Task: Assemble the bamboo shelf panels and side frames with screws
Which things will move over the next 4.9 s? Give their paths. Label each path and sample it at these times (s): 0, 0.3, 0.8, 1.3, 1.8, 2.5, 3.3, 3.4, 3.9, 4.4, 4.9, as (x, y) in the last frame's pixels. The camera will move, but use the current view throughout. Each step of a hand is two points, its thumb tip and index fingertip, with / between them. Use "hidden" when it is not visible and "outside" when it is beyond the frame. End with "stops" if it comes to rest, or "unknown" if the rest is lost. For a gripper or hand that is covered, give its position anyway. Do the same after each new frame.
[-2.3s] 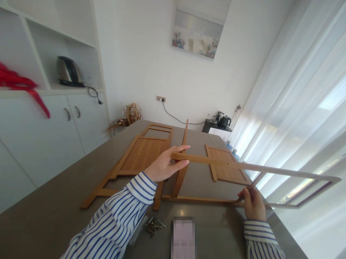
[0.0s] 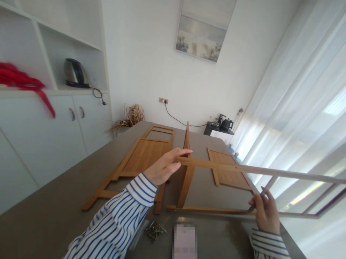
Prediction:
bamboo side frame with open rails: (268, 186) (271, 188) (271, 188) (269, 187) (266, 188) (264, 189) (261, 190) (262, 190) (261, 190) (256, 192) (254, 193)
left hand: (181, 164)/(191, 153) (182, 168)/(190, 152) (186, 164)/(191, 149) (184, 161)/(190, 144) (183, 164)/(189, 151) (183, 165)/(191, 151) (189, 166)/(191, 151) (189, 165)/(191, 151) (189, 165)/(192, 155) stops
right hand: (257, 196)/(262, 189) (259, 197)/(263, 190) (258, 198)/(263, 190) (257, 198)/(261, 190) (254, 197)/(259, 190) (253, 199)/(257, 193) (251, 198)/(256, 193) (251, 198)/(256, 193) (250, 198)/(256, 190) (225, 213)/(222, 210) (156, 226)/(158, 228)

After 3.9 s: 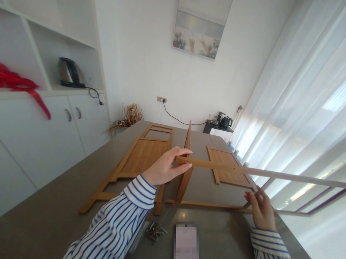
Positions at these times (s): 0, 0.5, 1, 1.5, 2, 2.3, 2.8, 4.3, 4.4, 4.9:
bamboo side frame with open rails: (263, 188) (259, 191) (256, 192) (258, 192) (258, 192) (257, 191) (257, 191) (253, 188) stops
metal screw: hidden hidden hidden hidden hidden (188, 179) (185, 165) (186, 162) stops
right hand: (251, 196)/(257, 188) (226, 212)/(223, 209) (157, 228)/(159, 229) (156, 231)/(157, 229) (164, 224)/(162, 224) (189, 188)/(187, 188) (188, 170)/(184, 170) (189, 165)/(190, 158) stops

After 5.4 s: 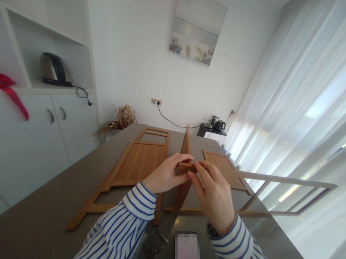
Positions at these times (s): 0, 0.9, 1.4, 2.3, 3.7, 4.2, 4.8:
right hand: (193, 175)/(194, 163) (165, 230)/(166, 235) unknown

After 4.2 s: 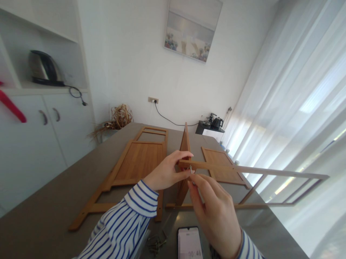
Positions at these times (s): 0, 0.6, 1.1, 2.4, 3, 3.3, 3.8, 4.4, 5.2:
right hand: (194, 188)/(190, 177) (193, 187)/(191, 179) (193, 188)/(189, 181) (192, 193)/(185, 184) (194, 193)/(188, 183) (193, 192)/(189, 186) (194, 192)/(192, 184) (194, 192)/(188, 184) (191, 192)/(186, 185)

